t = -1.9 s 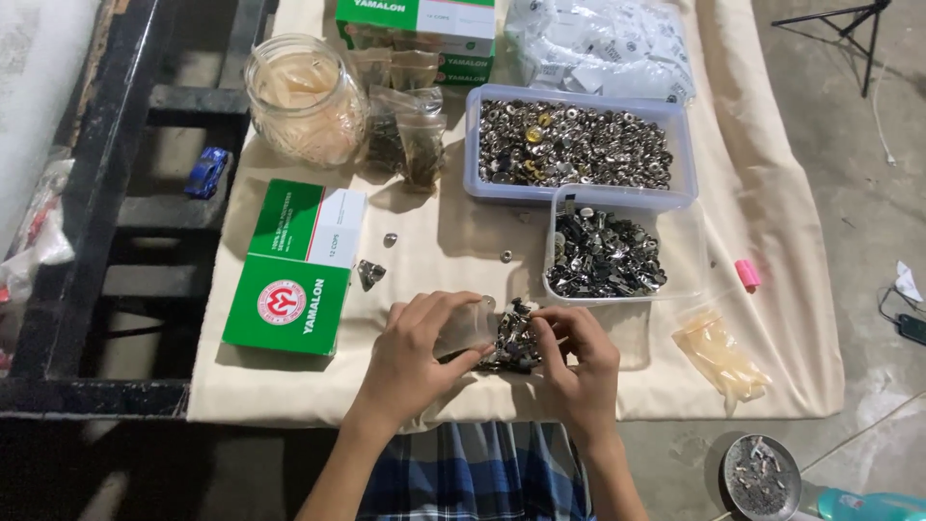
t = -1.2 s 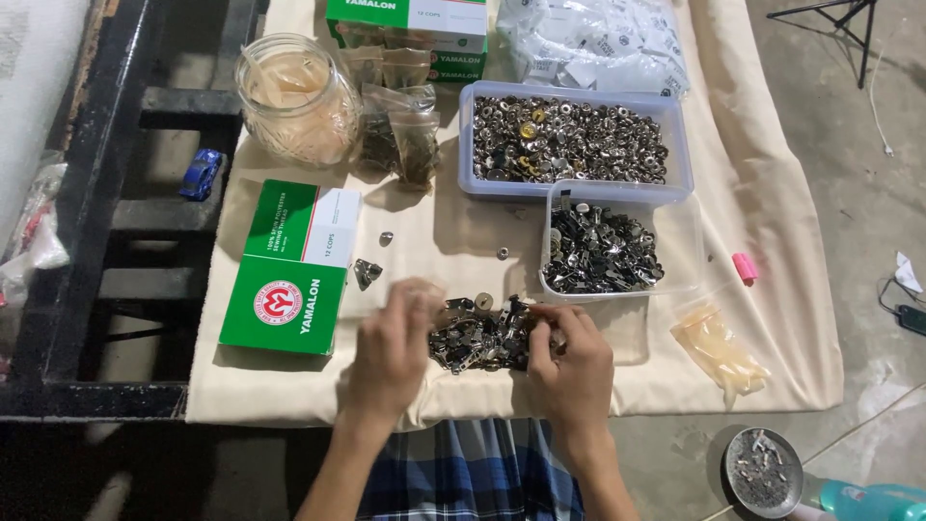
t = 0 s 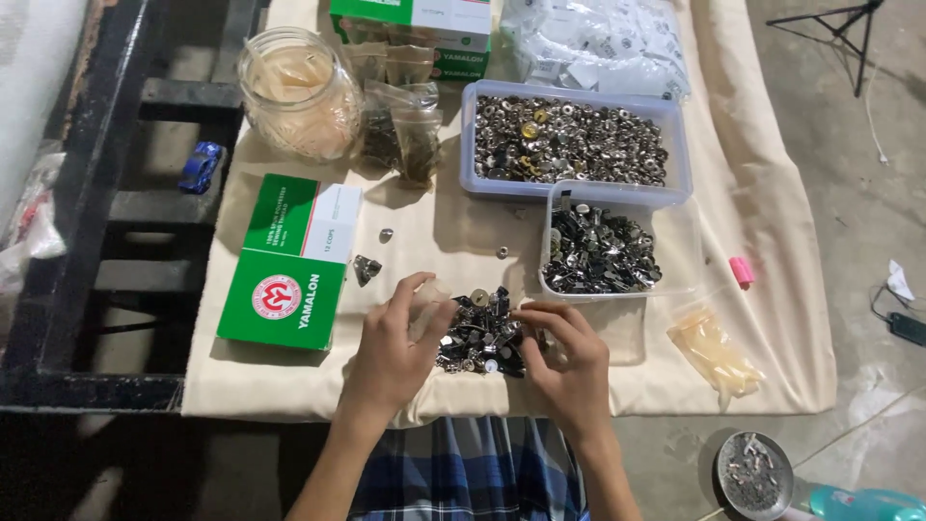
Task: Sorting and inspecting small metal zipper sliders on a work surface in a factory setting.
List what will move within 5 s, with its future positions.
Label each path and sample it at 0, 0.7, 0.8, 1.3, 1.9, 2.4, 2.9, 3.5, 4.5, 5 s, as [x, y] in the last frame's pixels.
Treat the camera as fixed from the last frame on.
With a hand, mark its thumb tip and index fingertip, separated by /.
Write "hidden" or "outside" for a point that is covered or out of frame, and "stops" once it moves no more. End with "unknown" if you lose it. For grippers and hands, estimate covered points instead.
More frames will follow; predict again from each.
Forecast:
small clear plastic bag: [427, 308] [447, 336] [446, 341] [455, 346] [452, 340] [421, 319] [450, 321] [436, 315] [480, 342] [456, 308]
left hand: [453, 306]/[440, 280] [483, 347]/[484, 327] [482, 354]/[484, 330] [485, 370]/[489, 334] [475, 346]/[470, 320] [457, 309]/[444, 314] [480, 313]/[478, 318] [458, 299]/[464, 313] [502, 368]/[501, 315] [464, 310]/[473, 293]
right hand: [525, 334]/[513, 315] [495, 347]/[494, 314] [492, 352]/[488, 337] [496, 358]/[489, 337] [475, 365]/[488, 323] [521, 324]/[520, 310] [488, 348]/[503, 305] [484, 353]/[485, 335] [518, 338]/[519, 329] [516, 327]/[513, 300]

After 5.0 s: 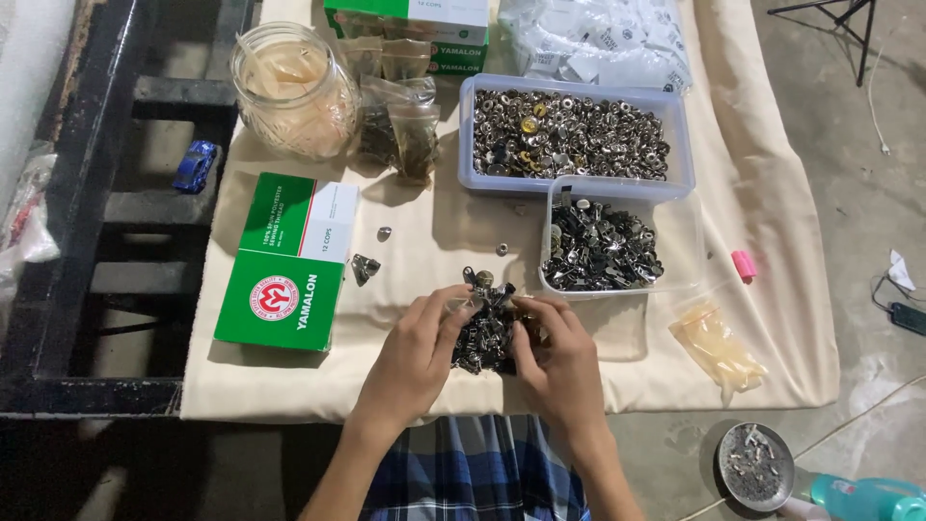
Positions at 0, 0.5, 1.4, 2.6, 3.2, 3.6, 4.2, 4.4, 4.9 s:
small clear plastic bag: [454, 308] [451, 303] [457, 308] [465, 338] [431, 309] [456, 318] [449, 314] [439, 307] [450, 303]
left hand: [463, 311]/[472, 293] [452, 303]/[472, 295] [455, 303]/[477, 310] [486, 352]/[483, 307] [436, 308]/[444, 304] [463, 300]/[462, 342] [443, 292]/[467, 314] [438, 296]/[459, 292] [448, 313]/[471, 278]
right hand: [516, 327]/[512, 300] [519, 330]/[512, 305] [505, 333]/[508, 319] [490, 329]/[492, 310] [544, 333]/[536, 309] [510, 322]/[504, 312] [501, 341]/[508, 318] [512, 330]/[514, 315] [503, 324]/[503, 310]

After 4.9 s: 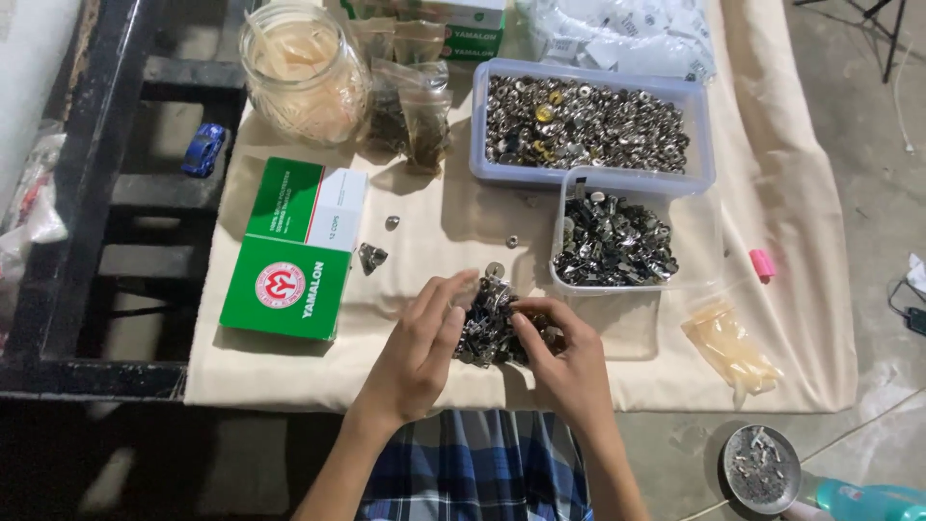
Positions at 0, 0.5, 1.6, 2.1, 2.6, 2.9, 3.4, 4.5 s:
small clear plastic bag: [459, 294] [461, 322] [469, 310] [458, 299] [468, 332] [475, 328] [439, 308] [456, 313]
left hand: [457, 305]/[481, 270] [490, 332]/[493, 297] [467, 302]/[474, 325] [458, 303]/[464, 264] [494, 349]/[488, 288] [498, 340]/[493, 296] [458, 300]/[457, 291] [477, 311]/[484, 302]
right hand: [512, 317]/[512, 303] [540, 317]/[539, 300] [501, 351]/[503, 317] [525, 343]/[518, 319] [515, 342]/[513, 326] [532, 340]/[522, 320] [533, 335]/[529, 319] [512, 350]/[511, 320]

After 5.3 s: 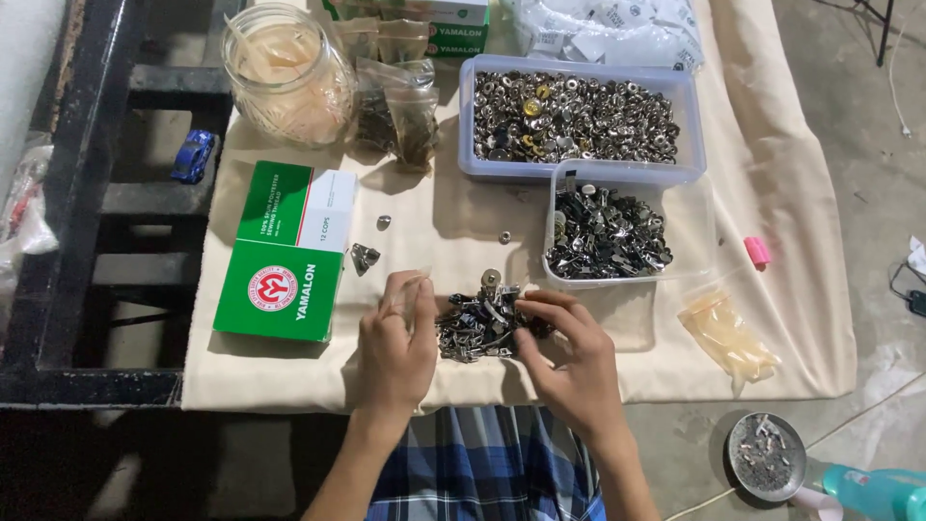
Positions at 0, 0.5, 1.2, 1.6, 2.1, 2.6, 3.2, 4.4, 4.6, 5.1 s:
small clear plastic bag: [407, 300] [447, 306] [459, 331] [450, 319] [439, 313] [439, 312] [424, 311] [443, 301] [435, 305] [463, 328]
pile of metal zipper sliders: [482, 323] [487, 324] [494, 319] [493, 322] [488, 319] [490, 320] [493, 319] stops
left hand: [423, 287]/[435, 284] [462, 300]/[472, 328] [470, 341]/[473, 311] [458, 331]/[479, 301] [438, 326]/[455, 283] [441, 328]/[457, 328] [426, 320]/[434, 302] [474, 308]/[486, 288] [459, 306]/[477, 286] [469, 328]/[489, 295]
right hand: [518, 332]/[514, 306] [498, 338]/[503, 311] [502, 343]/[516, 307] [494, 355]/[501, 312] [491, 335]/[500, 315] [516, 320]/[516, 305] [573, 324]/[559, 310] [507, 342]/[511, 321] [526, 332]/[524, 312] [528, 321]/[517, 303]

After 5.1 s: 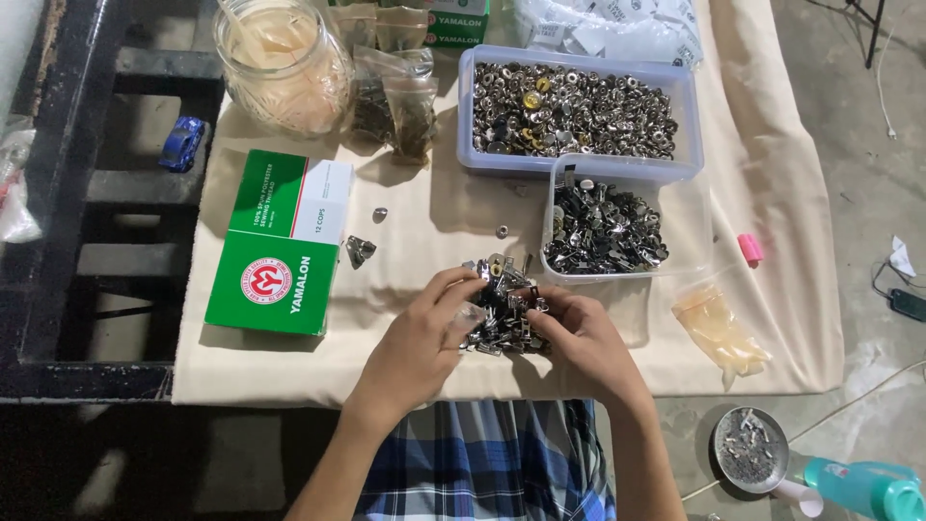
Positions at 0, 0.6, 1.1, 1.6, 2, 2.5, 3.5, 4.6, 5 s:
small clear plastic bag: [462, 320] [437, 307] [462, 318] [463, 320] [466, 325] [438, 313] [442, 308] [420, 298] [442, 306]
pile of metal zipper sliders: [498, 308] [495, 309] [505, 307] [499, 306] [502, 309] [496, 313] [488, 313] [478, 310] [481, 308]
left hand: [467, 319]/[488, 287] [470, 297]/[466, 284] [475, 319]/[471, 306] [484, 330]/[473, 297] [483, 330]/[474, 307] [461, 303]/[461, 307] [473, 304]/[454, 302] [463, 317]/[428, 300] [463, 327]/[447, 298]
right hand: [526, 313]/[515, 295] [527, 308]/[526, 293] [551, 309]/[530, 295] [508, 317]/[524, 294] [495, 339]/[515, 307] [494, 338]/[525, 312] [514, 322]/[510, 308] [498, 316]/[519, 304] [490, 354]/[498, 293]

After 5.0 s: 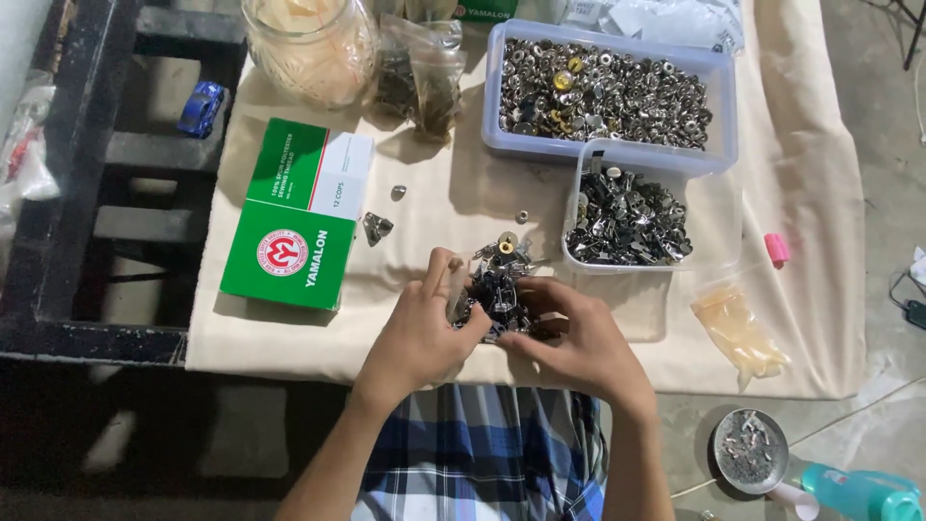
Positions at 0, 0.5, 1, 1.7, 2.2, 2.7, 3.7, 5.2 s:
small clear plastic bag: [459, 289] [445, 277] [442, 277] [458, 285] [443, 282] [453, 289] [447, 274] [439, 272]
left hand: [479, 311]/[464, 282] [473, 292]/[472, 285] [452, 271]/[472, 267] [487, 291]/[480, 270] [452, 266]/[470, 255] [447, 266]/[486, 263] [438, 257]/[447, 272] [419, 248]/[439, 272]
right hand: [504, 340]/[514, 279] [536, 308]/[520, 285] [555, 312]/[548, 274] [515, 324]/[526, 285] [514, 320]/[517, 301] [542, 299]/[535, 289] [527, 311]/[530, 282] [472, 316]/[465, 308]

